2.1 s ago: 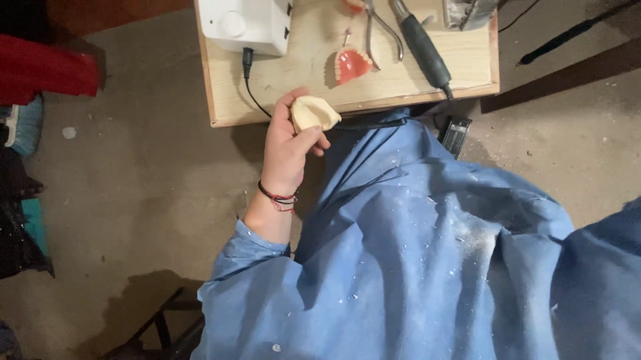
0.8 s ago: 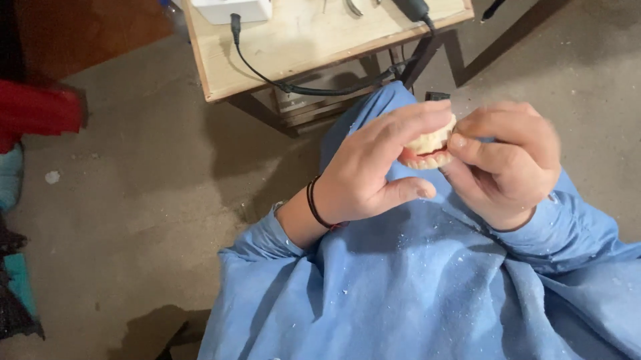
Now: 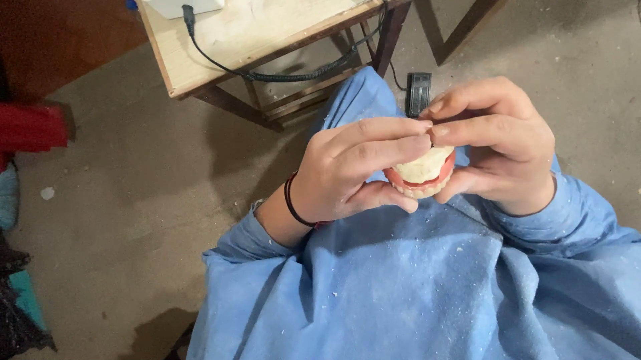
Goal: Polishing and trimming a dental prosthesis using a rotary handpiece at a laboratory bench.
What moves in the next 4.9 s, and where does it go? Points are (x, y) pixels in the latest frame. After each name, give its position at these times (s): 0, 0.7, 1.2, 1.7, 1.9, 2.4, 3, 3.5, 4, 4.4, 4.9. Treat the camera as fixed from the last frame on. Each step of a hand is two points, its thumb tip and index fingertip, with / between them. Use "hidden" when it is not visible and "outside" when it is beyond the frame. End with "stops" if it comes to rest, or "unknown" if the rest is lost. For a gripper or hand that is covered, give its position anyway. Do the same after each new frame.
cream plaster dental cast: (423, 165) (420, 150) (429, 154) (426, 154) (428, 145) (417, 120) (414, 132) (411, 137) (406, 136) (408, 131) (418, 140)
pink upper denture: (420, 184) (419, 170) (426, 173) (423, 173) (426, 166) (423, 138) (417, 157) (413, 160) (410, 158) (414, 150) (423, 162)
left hand: (416, 203)/(421, 145) (420, 186)/(416, 133) (429, 181)/(420, 136) (427, 184)/(416, 140) (428, 175)/(418, 130) (419, 120)/(411, 99) (401, 138)/(395, 116) (396, 133)/(392, 120) (398, 133)/(386, 121) (421, 130)/(401, 109) (426, 170)/(409, 123)
right hand: (439, 196)/(435, 134) (437, 176)/(432, 124) (438, 189)/(434, 131) (439, 186)/(431, 131) (442, 181)/(433, 124) (408, 153)/(423, 104) (418, 168)/(425, 118) (414, 169)/(420, 125) (411, 167)/(414, 124) (410, 165)/(414, 113) (441, 161)/(426, 116)

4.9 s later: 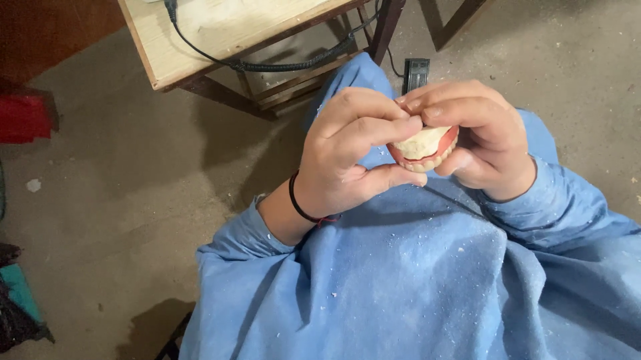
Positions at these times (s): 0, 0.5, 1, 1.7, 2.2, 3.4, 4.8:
cream plaster dental cast: (422, 143) (421, 150) (424, 147) (425, 151) (413, 128) (410, 111) (434, 118)
pink upper denture: (424, 160) (425, 165) (427, 163) (426, 167) (424, 140) (395, 126) (433, 142)
left hand: (429, 174)/(413, 126) (429, 184)/(411, 138) (434, 177)/(419, 129) (431, 161)/(418, 133) (398, 125)/(408, 108) (410, 122)/(388, 104) (428, 153)/(424, 101)
right hand: (446, 166)/(430, 117) (447, 169)/(426, 129) (454, 167)/(434, 125) (454, 175)/(428, 126) (414, 164)/(422, 110) (404, 149)/(420, 74) (453, 141)/(458, 98)

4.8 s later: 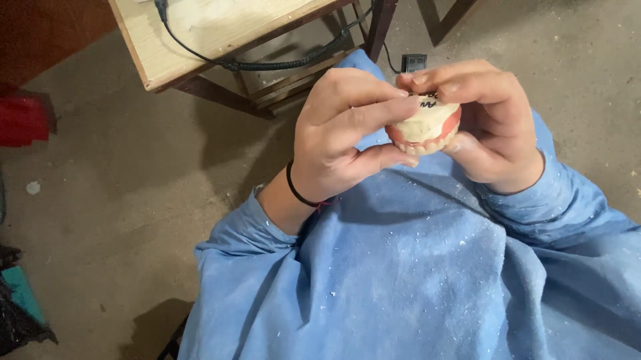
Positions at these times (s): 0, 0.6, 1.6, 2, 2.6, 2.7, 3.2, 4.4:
cream plaster dental cast: (425, 118) (431, 135) (424, 126) (430, 133) (417, 131) (416, 130) (423, 112) (424, 116)
pink upper denture: (424, 142) (429, 154) (422, 157) (419, 152) (412, 153) (412, 152) (417, 140) (419, 145)
left hand: (419, 153)/(413, 102) (426, 155)/(421, 116) (422, 147)/(417, 126) (424, 133)/(422, 109) (429, 149)/(416, 120) (427, 147)/(415, 120) (404, 125)/(406, 105) (394, 124)/(398, 104)
right hand: (444, 141)/(448, 97) (459, 159)/(443, 112) (441, 167)/(433, 113) (433, 156)/(442, 120) (427, 147)/(437, 111) (425, 147)/(436, 111) (425, 138)/(455, 116) (438, 134)/(474, 87)

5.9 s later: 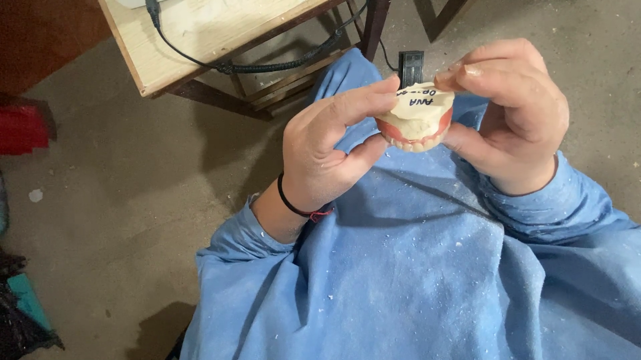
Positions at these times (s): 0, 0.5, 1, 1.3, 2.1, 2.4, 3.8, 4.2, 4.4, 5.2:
cream plaster dental cast: (418, 109) (420, 109) (419, 109) (418, 110) (417, 117) (417, 115) (402, 109) (404, 110) (404, 109) (398, 107)
pink upper denture: (414, 138) (416, 138) (415, 138) (414, 139) (412, 144) (410, 133) (392, 114) stops
left hand: (388, 128)/(390, 98) (390, 128)/(390, 98) (388, 128)/(392, 97) (389, 129)/(392, 99) (397, 134)/(395, 109) (397, 132)/(398, 99) (392, 125)/(393, 82) (390, 118)/(393, 83) (394, 122)/(396, 81) (391, 115)/(380, 103)
right hand: (435, 125)/(467, 77) (435, 126)/(469, 78) (439, 127)/(467, 75) (435, 127)/(465, 77) (424, 129)/(456, 80) (449, 133)/(427, 63) (403, 71)/(372, 88) (406, 70)/(372, 87) (405, 67)/(371, 88) (403, 69)/(387, 124)

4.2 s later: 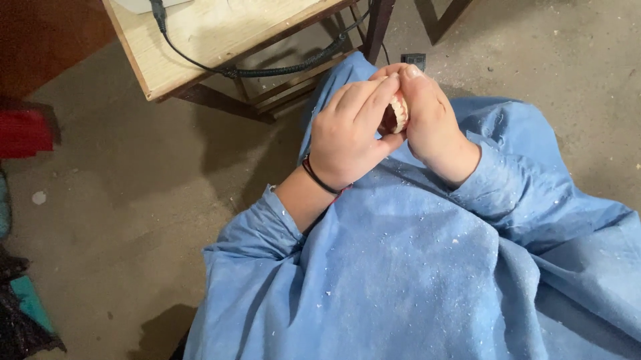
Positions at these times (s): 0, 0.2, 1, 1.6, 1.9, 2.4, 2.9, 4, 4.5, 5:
cream plaster dental cast: (405, 109) (405, 108) (399, 106) (395, 123) (393, 122) (407, 91) (457, 102) outside outside outside
pink upper denture: (395, 114) (395, 114) (392, 117) (386, 128) (384, 128) (394, 93) (463, 88) outside outside outside
left hand: (391, 117)/(394, 83) (395, 121)/(397, 80) (391, 114)/(381, 102) (383, 126)/(381, 115) (382, 129)/(377, 116) (410, 115)/(411, 47) (442, 124)/(427, 101) outside outside outside
right hand: (407, 69)/(373, 87) (406, 66)/(371, 87) (404, 68)/(388, 123) (391, 86)/(379, 134) (393, 86)/(377, 129) (419, 52)/(386, 83) (495, 83)/(480, 79) outside unknown

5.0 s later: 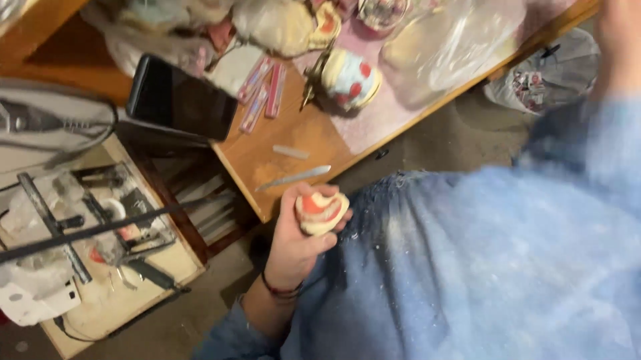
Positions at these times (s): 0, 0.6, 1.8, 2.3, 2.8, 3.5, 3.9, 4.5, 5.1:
cream plaster dental cast: (322, 218) outside outside outside outside outside outside outside outside
pink upper denture: (319, 208) outside outside outside outside outside outside outside outside
left hand: (337, 238)/(313, 196) outside/(222, 333) outside outside outside outside outside outside outside

